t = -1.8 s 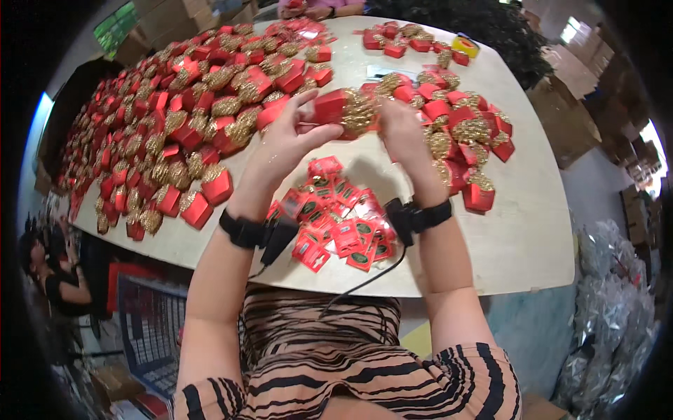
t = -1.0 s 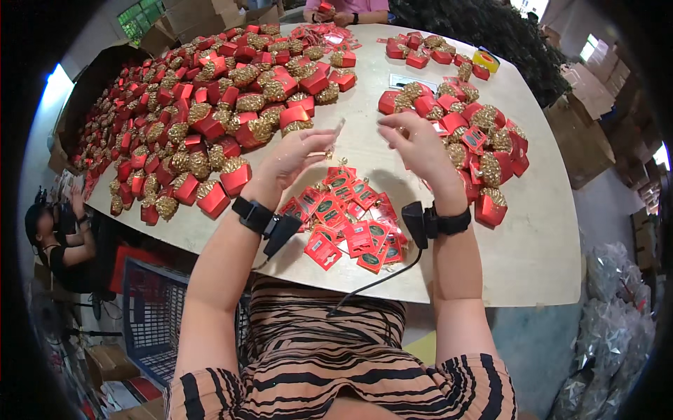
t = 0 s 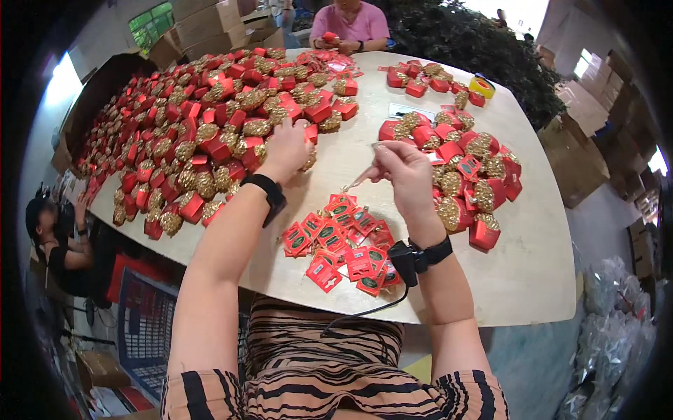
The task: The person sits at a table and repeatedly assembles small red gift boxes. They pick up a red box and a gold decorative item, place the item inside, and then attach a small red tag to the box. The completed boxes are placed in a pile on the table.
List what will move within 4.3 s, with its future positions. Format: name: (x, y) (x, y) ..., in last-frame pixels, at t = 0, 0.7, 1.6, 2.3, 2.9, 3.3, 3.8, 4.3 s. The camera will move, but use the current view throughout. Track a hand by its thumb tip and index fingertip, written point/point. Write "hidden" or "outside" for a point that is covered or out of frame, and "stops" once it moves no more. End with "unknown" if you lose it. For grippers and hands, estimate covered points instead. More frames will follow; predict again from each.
red and gold fries-box ornament: (306, 145) (303, 158) (327, 153) (327, 161) (380, 150) (433, 142) hidden hidden
small red hang tag: (363, 176) hidden hidden (359, 202) (399, 185) hidden hidden hidden
small red hang tag: hidden hidden hidden hidden (342, 208) (340, 208) (339, 189) (356, 188)
left hand: (308, 142)/(302, 120) (313, 165)/(299, 146) (323, 135)/(329, 137) (327, 147)/(323, 148) (322, 144)/(315, 146) (340, 194)/(334, 186) (343, 166)/(343, 167) (354, 153)/(353, 150)
right hand: (381, 148)/(373, 147) (355, 173)/(348, 172) (363, 158)/(361, 167) (365, 155)/(359, 173) (404, 148)/(409, 146) (427, 141)/(432, 142) (392, 155)/(395, 154) (361, 160)/(355, 156)

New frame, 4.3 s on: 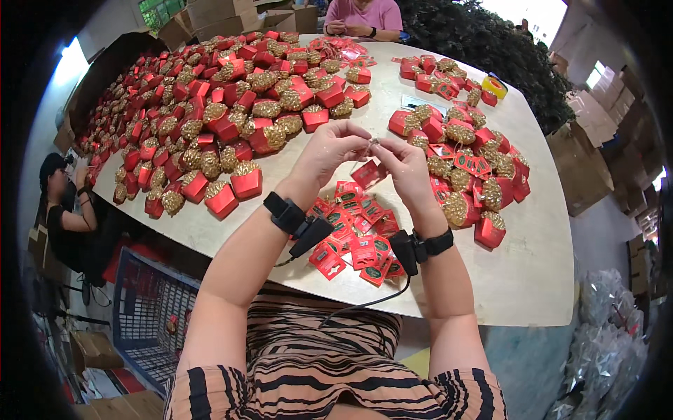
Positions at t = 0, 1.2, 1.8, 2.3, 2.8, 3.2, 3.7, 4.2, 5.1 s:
red and gold fries-box ornament: (246, 181) (300, 150) (333, 161) (339, 157) (478, 124) hidden hidden hidden hidden
left hand: (368, 139)/(367, 136) (276, 140)/(307, 135) (318, 145)/(333, 144) (326, 139)/(332, 136) (285, 197)/(280, 171) (332, 211)/(322, 187) (335, 191)/(334, 191) (342, 165)/(342, 165) (343, 165)/(347, 157)
right hand: (375, 147)/(369, 143) (379, 145)/(376, 153) (370, 147)/(369, 161) (372, 144)/(366, 158) (481, 137)/(490, 137) (419, 145)/(427, 135) (390, 164)/(391, 155) (349, 186)/(353, 178) (355, 162)/(357, 158)

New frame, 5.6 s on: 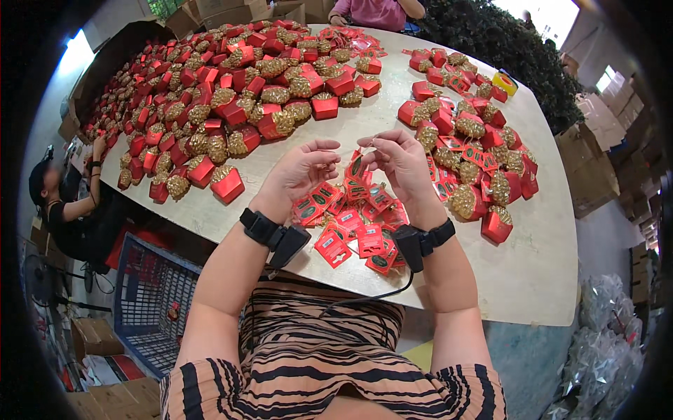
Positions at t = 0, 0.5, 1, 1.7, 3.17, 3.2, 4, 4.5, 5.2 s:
red and gold fries-box ornament: hidden hidden hidden hidden (370, 99) (372, 102) (370, 119) (367, 120) (480, 106)
small red hang tag: (357, 166) (357, 173) (358, 183) hidden (407, 145) (405, 146) (389, 155) (384, 158) hidden
left hand: (333, 155)/(337, 146) (344, 156)/(343, 142) (351, 156)/(347, 150) (360, 146)/(354, 152) (358, 82)/(373, 88) (359, 86)/(375, 93) (375, 110)/(379, 107) (377, 114)/(372, 102) (361, 142)/(357, 128)
right hand: (379, 139)/(379, 138) (361, 149)/(359, 146) (357, 151)/(354, 149) (361, 153)/(360, 143) (429, 124)/(423, 137) (426, 124)/(420, 137) (413, 123)/(404, 138) (409, 123)/(399, 141) (487, 123)/(485, 129)

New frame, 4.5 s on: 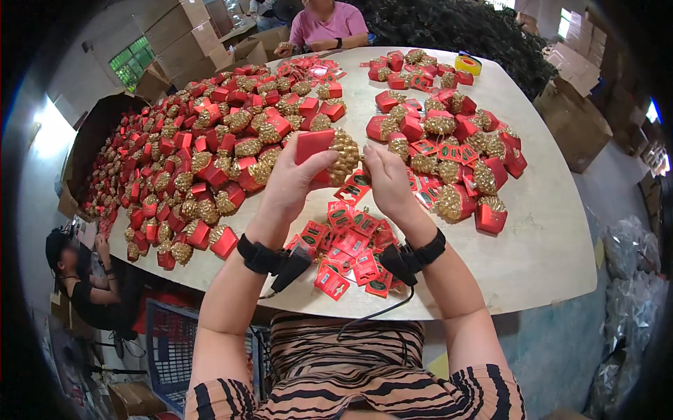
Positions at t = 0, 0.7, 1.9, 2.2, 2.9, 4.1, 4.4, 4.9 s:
red and gold fries-box ornament: (327, 156) (440, 102) hidden hidden hidden hidden hidden hidden
red and gold fries-box ornament: (319, 123) (319, 123) (319, 123) (319, 123) hidden (319, 146) (334, 159) (331, 159)
small red hang tag: hidden (340, 213) (341, 176) (352, 171) (374, 162) hidden hidden (371, 179)
left hand: (332, 150)/(327, 137) (334, 175)/(328, 160) (345, 150)/(344, 155) (355, 153)/(357, 163) (349, 127)/(333, 121) (308, 126)/(325, 136) (317, 135)/(341, 151) (339, 147)/(328, 142)
right hand: (368, 147)/(365, 166) (450, 118)/(452, 123) (360, 163)/(353, 154) (358, 161)/(353, 155) (396, 150)/(390, 142) (368, 158)/(363, 157) (357, 163)/(361, 166) (364, 150)/(365, 160)

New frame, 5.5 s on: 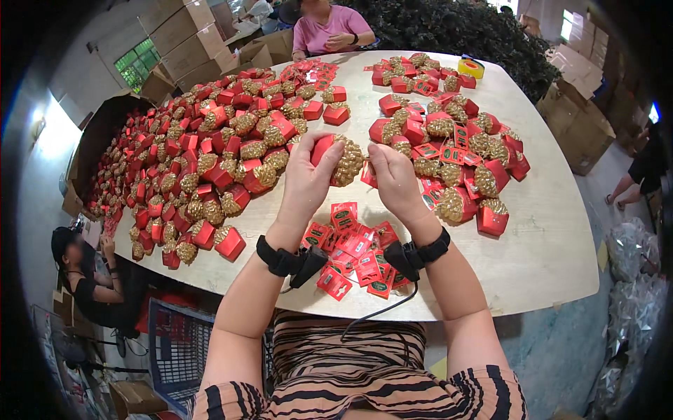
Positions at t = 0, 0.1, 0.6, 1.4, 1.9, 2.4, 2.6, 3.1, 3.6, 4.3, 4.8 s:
red and gold fries-box ornament: (338, 160) (338, 160) (342, 163) (429, 97) hidden hidden hidden hidden hidden hidden hidden
red and gold fries-box ornament: (335, 113) (335, 113) (335, 113) (335, 113) (335, 113) (335, 113) (335, 113) (335, 113) (341, 114) (325, 131) (315, 179)
small red hang tag: (344, 215) (344, 215) (344, 215) (344, 215) (345, 212) (323, 165) (317, 163) (391, 168) (419, 164) (384, 170) (366, 180)
left hand: (339, 145)/(329, 139) (339, 145)/(331, 138) (345, 151)/(332, 141) (330, 186)/(322, 169) (344, 216)/(336, 203) (320, 152)/(318, 159) (311, 154)/(313, 160) (354, 135)/(347, 137) (343, 122)/(343, 106) (303, 116)/(332, 125) (297, 167)/(320, 167)
right hand: (373, 144)/(373, 168) (374, 145)/(371, 165) (373, 148)/(369, 168) (447, 115)/(443, 120) (395, 150)/(400, 140) (341, 191)/(335, 189) (354, 171)/(349, 167) (390, 144)/(386, 127) (410, 144)/(412, 132) (384, 147)/(374, 145) (363, 156)/(356, 155)

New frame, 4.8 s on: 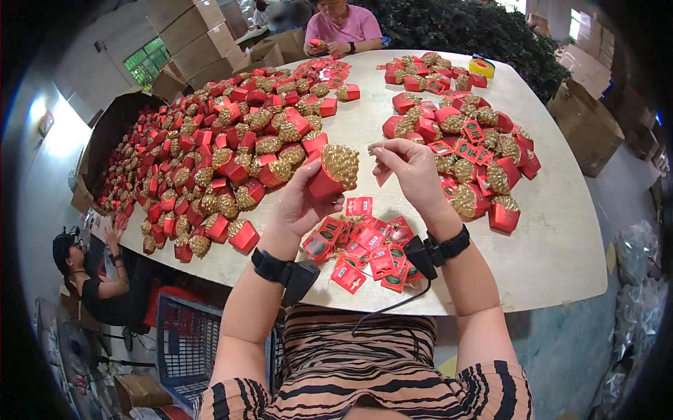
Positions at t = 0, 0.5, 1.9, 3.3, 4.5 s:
red and gold fries-box ornament: (332, 172) (346, 177) (346, 181) hidden hidden
small red hang tag: (383, 173) (381, 178) (375, 201) hidden hidden
left hand: (315, 161)/(337, 161) (330, 163)/(349, 166) (353, 178)/(344, 167) (391, 225)/(391, 213) (371, 164)/(364, 155)
right hand: (379, 151)/(372, 150) (374, 149)/(377, 163) (377, 148)/(379, 170) (424, 143)/(432, 132) (368, 176)/(358, 169)

